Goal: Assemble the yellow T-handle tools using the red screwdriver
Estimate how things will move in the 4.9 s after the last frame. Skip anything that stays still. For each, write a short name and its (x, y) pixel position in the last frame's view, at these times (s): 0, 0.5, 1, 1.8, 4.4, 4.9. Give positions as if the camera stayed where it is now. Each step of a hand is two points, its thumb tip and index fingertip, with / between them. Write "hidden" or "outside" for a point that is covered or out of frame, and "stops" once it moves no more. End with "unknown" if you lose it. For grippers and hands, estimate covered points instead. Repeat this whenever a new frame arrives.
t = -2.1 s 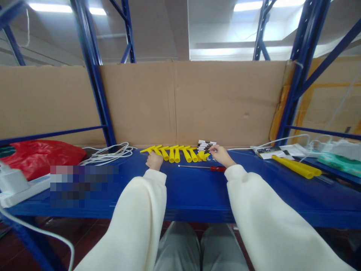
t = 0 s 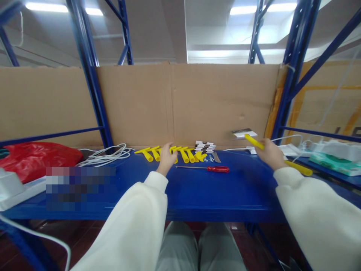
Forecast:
yellow T-handle scraper: (257, 145) (195, 142) (193, 150) (190, 158) hidden (161, 149)
black and white card sleeve: (244, 133) (186, 133) (190, 142) (187, 146) (184, 150) (219, 146)
left hand: (175, 151)/(175, 143) (184, 152)/(180, 140) (190, 150)/(190, 148) (183, 143)/(184, 147) unknown
right hand: (255, 147)/(256, 142) (199, 147)/(197, 142) (195, 153)/(193, 147) (195, 145)/(196, 149) (194, 148)/(196, 149) (227, 145)/(232, 140)

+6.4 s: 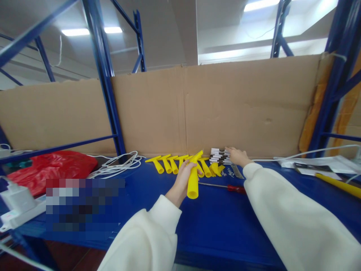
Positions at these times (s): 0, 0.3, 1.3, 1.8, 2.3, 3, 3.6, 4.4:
yellow T-handle scraper: (193, 176) (190, 177) (176, 187) (178, 188) (178, 188) stops
red screwdriver: (228, 187) (228, 187) (228, 187) (229, 187) (231, 185) (232, 182) stops
left hand: (195, 163)/(190, 159) (194, 162)/(195, 159) (191, 177)/(185, 185) (191, 179)/(187, 181) stops
right hand: (230, 154)/(222, 148) (234, 157)/(226, 152) (236, 169)/(229, 169) (228, 182)/(233, 185) (229, 184)/(231, 185) (231, 182)/(233, 183) stops

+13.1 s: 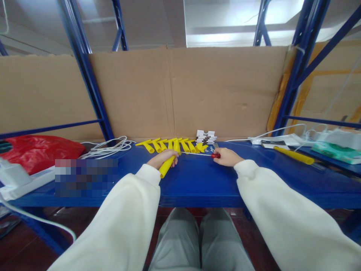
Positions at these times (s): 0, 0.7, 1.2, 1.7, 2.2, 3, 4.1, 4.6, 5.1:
red screwdriver: (212, 156) (211, 159) (210, 157) (208, 159) (205, 160) stops
left hand: (179, 156)/(177, 159) (179, 156)/(177, 160) (179, 155)/(177, 158) (180, 154)/(179, 154) (182, 155)/(181, 154) (180, 153)/(179, 152) (181, 155)/(182, 151) (178, 154)/(176, 154) (179, 155)/(178, 152)
right hand: (215, 158)/(214, 157) (214, 161)/(214, 160) (211, 159)/(208, 157) (184, 149)/(184, 148) (187, 148)/(186, 150) (212, 146)/(210, 147) (216, 149)/(213, 150) (212, 148)/(211, 151) (211, 152)/(215, 156)

